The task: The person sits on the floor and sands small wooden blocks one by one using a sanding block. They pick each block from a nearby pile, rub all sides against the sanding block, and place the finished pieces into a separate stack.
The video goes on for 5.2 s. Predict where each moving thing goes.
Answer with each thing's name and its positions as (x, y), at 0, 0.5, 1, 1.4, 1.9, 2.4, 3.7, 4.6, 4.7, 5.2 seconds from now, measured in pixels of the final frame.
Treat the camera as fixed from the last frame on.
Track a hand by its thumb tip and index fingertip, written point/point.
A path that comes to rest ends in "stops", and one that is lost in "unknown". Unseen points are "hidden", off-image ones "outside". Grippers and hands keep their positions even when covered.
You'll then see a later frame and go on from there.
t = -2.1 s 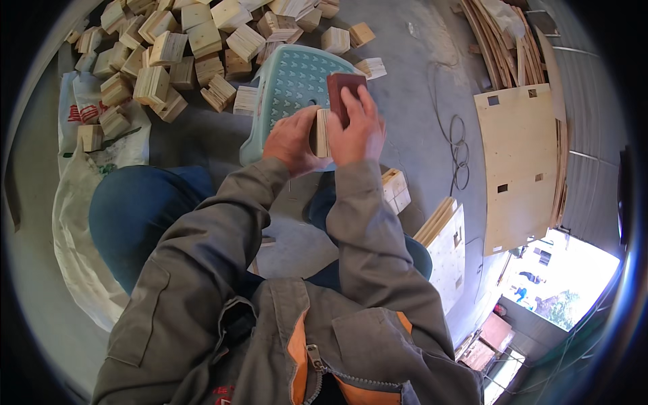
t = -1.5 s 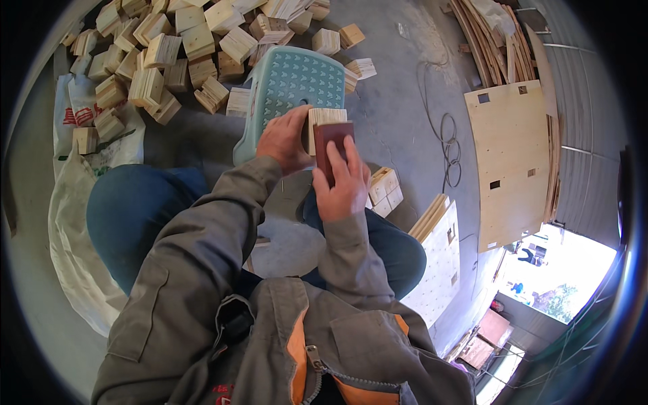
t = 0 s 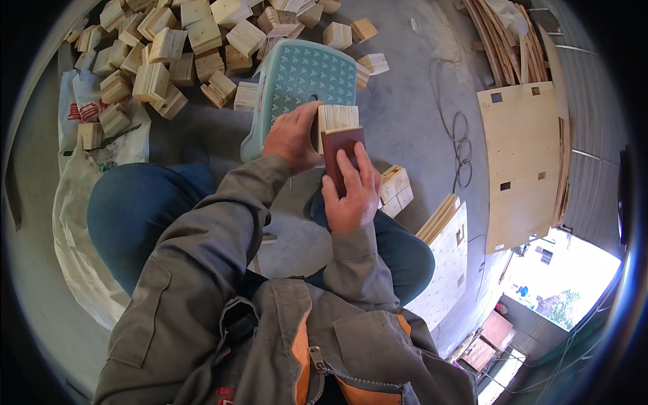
dark red sanding block: (343, 155) (349, 86) (343, 165) (358, 121) (393, 118) (419, 154) (260, 119) (255, 103) (336, 83) (271, 92)
layered wooden block: (337, 123) (327, 130) (340, 125) (329, 129) (339, 130) (329, 127) outside outside stops
left hand: (330, 151)/(321, 104) (329, 152)/(321, 103) (332, 150)/(322, 104) (329, 152)/(321, 103) (330, 153)/(323, 105) (326, 152)/(317, 104) outside outside outside outside
right hand: (327, 181)/(338, 154) (334, 110)/(345, 83) (327, 194)/(338, 166) (344, 144)/(357, 117) (383, 136)/(400, 113) (409, 173)/(433, 150) (273, 152)/(276, 118) (274, 132)/(272, 104) (336, 105)/(344, 87) (274, 122)/(285, 87)

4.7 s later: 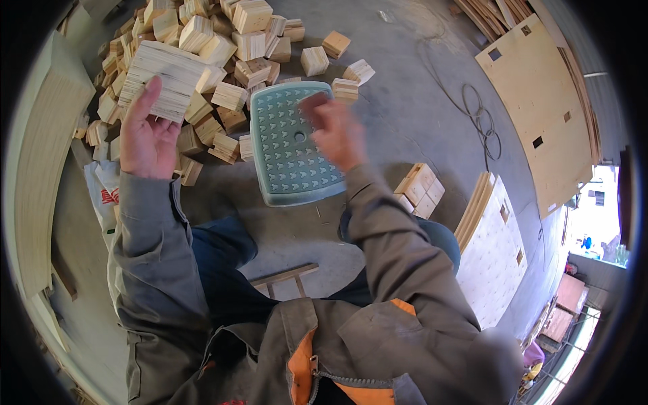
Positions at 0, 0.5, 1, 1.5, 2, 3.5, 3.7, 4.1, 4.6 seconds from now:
dark red sanding block: (317, 109) (262, 140) (294, 132) (291, 155) hidden (295, 158) stops
layered wooden block: (162, 82) (164, 87) (168, 83) (215, 87) (303, 129) (384, 266) (384, 256) (385, 241) (386, 240)
left hand: (146, 86)/(155, 76) (144, 88)/(152, 75) (149, 91)/(156, 75) (199, 97)/(204, 77) (308, 142)/(313, 113) (267, 111)/(267, 100) (269, 111)/(268, 101) (270, 118)/(266, 109) (274, 122)/(271, 112)
right hand: (321, 131)/(321, 112) (269, 168)/(266, 135) (292, 160)/(299, 127) (299, 166)/(331, 119) (295, 193)/(360, 122) (384, 267)/(380, 271) (386, 261)/(381, 262) (383, 251)/(383, 258) (385, 245)/(387, 246)

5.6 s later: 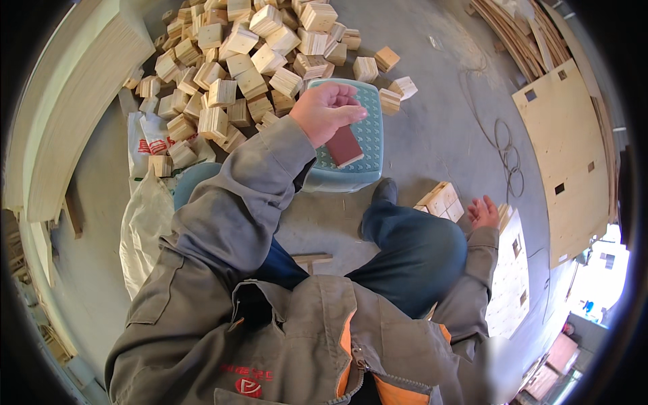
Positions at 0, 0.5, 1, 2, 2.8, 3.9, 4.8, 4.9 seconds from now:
dark red sanding block: (343, 145) (343, 145) (343, 145) (343, 145) (343, 145) (336, 133) (366, 136) (364, 136)
layered wooden block: (287, 83) (287, 83) (287, 83) (287, 83) (264, 87) (300, 104) (329, 116) (333, 122)
left hand: (360, 111)/(355, 93) (343, 106)/(336, 86) (345, 130)/(340, 102) (284, 94)/(277, 69) (260, 99)/(257, 73) (290, 110)/(273, 95) (329, 125)/(306, 118) (332, 135)/(312, 130)
right hand: (478, 201)/(481, 197) (405, 157)/(416, 121) (353, 158)/(369, 121) (379, 180)/(387, 136) (386, 189)/(397, 145) (334, 164)/(351, 125) (359, 141)/(366, 139) (357, 140)/(364, 137)

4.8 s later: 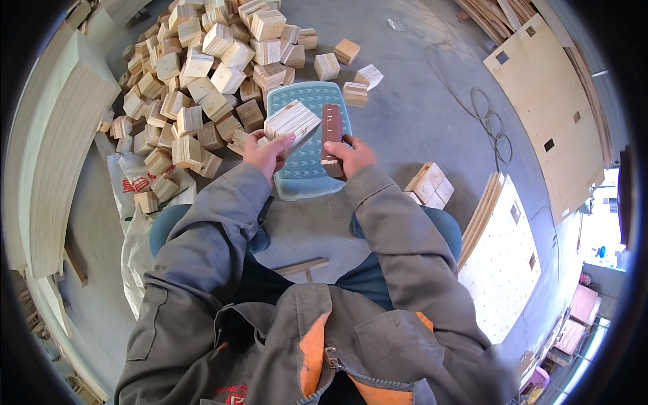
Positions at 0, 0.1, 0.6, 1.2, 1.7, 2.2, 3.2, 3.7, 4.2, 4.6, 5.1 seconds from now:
dark red sanding block: (332, 137) (330, 138) (344, 133) (334, 135) (311, 147) (311, 167) (323, 181) (316, 113) (323, 186) (301, 134) (311, 158)
layered wooden block: (292, 125) (297, 130) (309, 129) (299, 137) (294, 144) (303, 148) (316, 150) (314, 155) (319, 149) (307, 161) (307, 149)
left hand: (291, 135)/(270, 132) (298, 144)/(279, 142) (310, 175)/(281, 131) (297, 166)/(277, 115) (307, 168)/(293, 126) (311, 179)/(290, 133) (316, 176)/(296, 136) (318, 178)/(298, 136) (318, 173)/(297, 135) (318, 173)/(297, 136) (318, 168)/(296, 133)
right hand: (326, 144)/(335, 139) (323, 144)/(331, 138) (338, 138)/(342, 134) (328, 153)/(346, 132) (313, 180)/(317, 138) (309, 200)/(315, 162) (321, 206)/(324, 175) (316, 136)/(322, 107) (323, 210)/(326, 180) (304, 159)/(305, 129) (311, 185)/(313, 152)

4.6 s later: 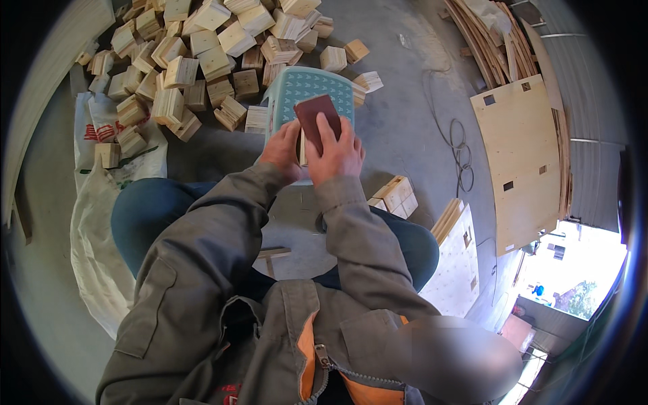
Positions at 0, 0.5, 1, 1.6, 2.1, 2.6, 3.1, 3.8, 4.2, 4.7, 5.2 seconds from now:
dark red sanding block: (318, 120) (322, 147) (321, 133) (326, 160) (333, 142) (337, 124) (330, 158) (326, 159) (320, 144) (326, 116) (331, 170)
layered wooden block: (305, 148) (307, 135) (306, 149) (321, 130) (312, 142) (312, 140) (321, 132) (322, 129) (313, 128) (308, 141) (324, 134)
right hand: (308, 146)/(320, 117) (310, 174)/(323, 142) (311, 158)/(322, 128) (315, 185)/(328, 154) (321, 167)/(334, 137) (324, 149)/(340, 120) (318, 182)/(332, 151) (314, 184)/(327, 153) (312, 170)/(321, 138) (317, 140)/(330, 111) (319, 195)/(333, 165)

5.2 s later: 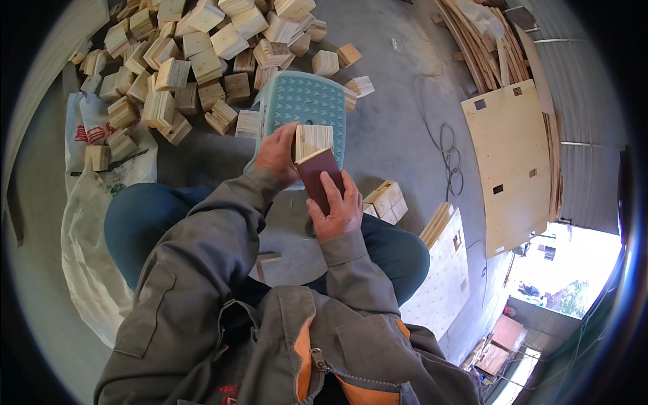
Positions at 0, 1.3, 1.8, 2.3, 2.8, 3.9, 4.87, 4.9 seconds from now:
dark red sanding block: (321, 177) (387, 152) (386, 154) (387, 157) (353, 174) (350, 170) (327, 135) (332, 129)
layered wooden block: (314, 141) (301, 141) (309, 156) (303, 130) (306, 136) (314, 139) (302, 139) (305, 140)
left hand: (309, 166)/(298, 122) (298, 164)/(288, 120) (303, 171)/(298, 132) (296, 153)/(287, 103) (302, 162)/(294, 117) (307, 163)/(300, 118) stops
right hand: (309, 202)/(323, 173) (381, 169)/(400, 147) (381, 172)/(397, 150) (382, 174)/(401, 150) (341, 195)/(371, 166) (330, 187)/(356, 163) (309, 158)/(329, 130) (312, 152)/(334, 125)

